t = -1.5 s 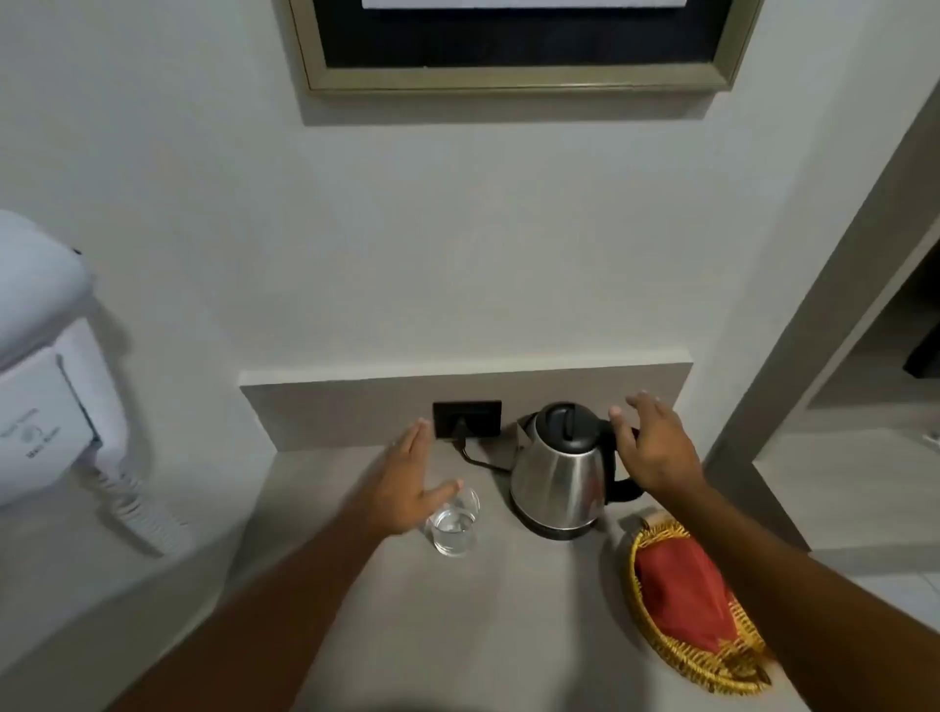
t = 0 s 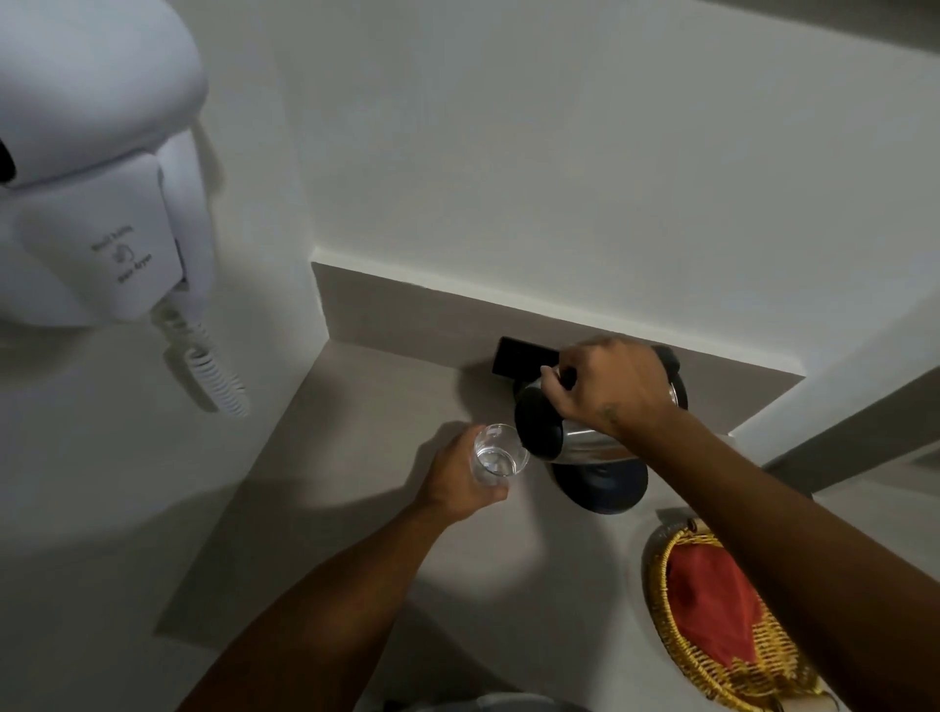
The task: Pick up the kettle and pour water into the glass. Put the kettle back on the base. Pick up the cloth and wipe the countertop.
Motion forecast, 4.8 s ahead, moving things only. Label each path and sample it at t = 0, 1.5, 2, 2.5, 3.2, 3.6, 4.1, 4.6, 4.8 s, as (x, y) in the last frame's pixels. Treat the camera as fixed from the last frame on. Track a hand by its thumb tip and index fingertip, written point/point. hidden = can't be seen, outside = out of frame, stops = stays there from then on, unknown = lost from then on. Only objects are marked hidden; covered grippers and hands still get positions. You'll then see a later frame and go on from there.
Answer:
stainless steel electric kettle: (595, 415) (609, 365) (608, 376) (627, 438) (621, 435) (624, 445) stops
red cloth: (712, 599) (712, 599) (712, 599) (712, 599) (712, 599) (712, 599) (719, 576) (708, 535) (601, 517)
left hand: (508, 490)/(492, 434) (510, 492)/(496, 432) (512, 490)/(496, 432) (505, 491)/(494, 433) (509, 492)/(497, 434) (508, 493)/(493, 435) (501, 514)/(485, 446) (493, 510)/(461, 452) (492, 509)/(461, 450)
right hand: (544, 366)/(573, 383) (536, 343)/(572, 357) (547, 342)/(578, 359) (691, 378)/(684, 395) (720, 410)/(708, 426) (721, 422)/(709, 439) (687, 574)/(714, 565) (671, 560)/(706, 522) (574, 548)/(599, 502)

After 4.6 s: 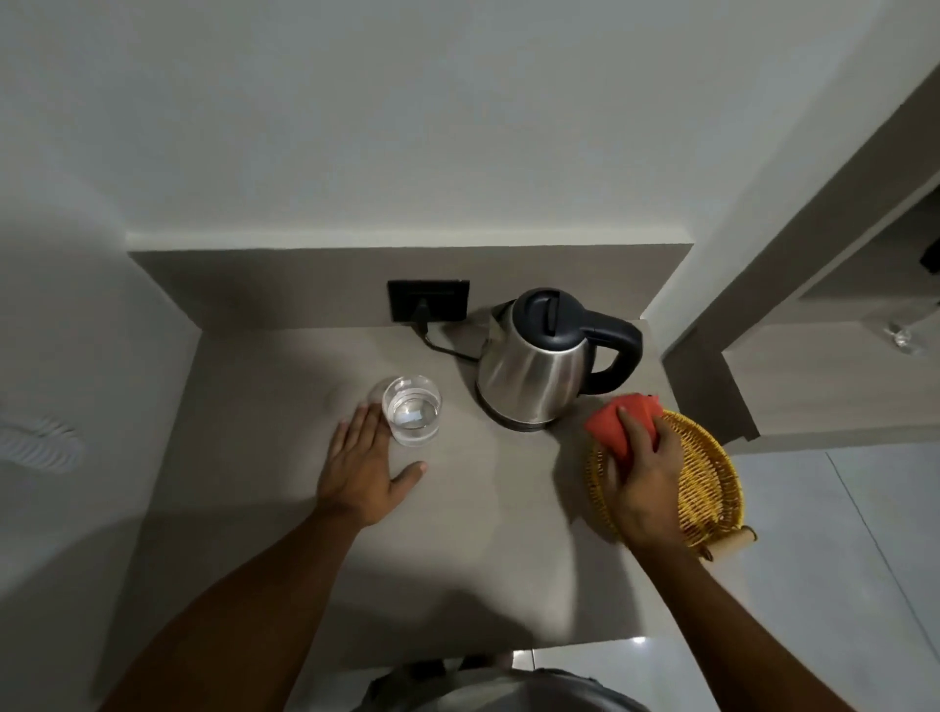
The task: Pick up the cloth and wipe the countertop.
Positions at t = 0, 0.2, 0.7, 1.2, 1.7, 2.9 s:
clear drinking glass: (411, 408) (411, 408) (413, 407) (350, 402) (349, 418) (401, 429)
red cloth: (623, 427) (521, 440) (494, 461) (403, 414) (402, 488) (503, 466)
left hand: (423, 462)/(380, 413) (422, 461)/(379, 411) (441, 437)/(407, 389) (388, 429)/(347, 383) (386, 445)/(350, 395) (429, 462)/(398, 411)
right hand: (599, 457)/(623, 413) (507, 475)/(521, 425) (477, 486)/(491, 450) (390, 451)/(396, 414) (395, 536)/(392, 497) (491, 493)/(500, 460)

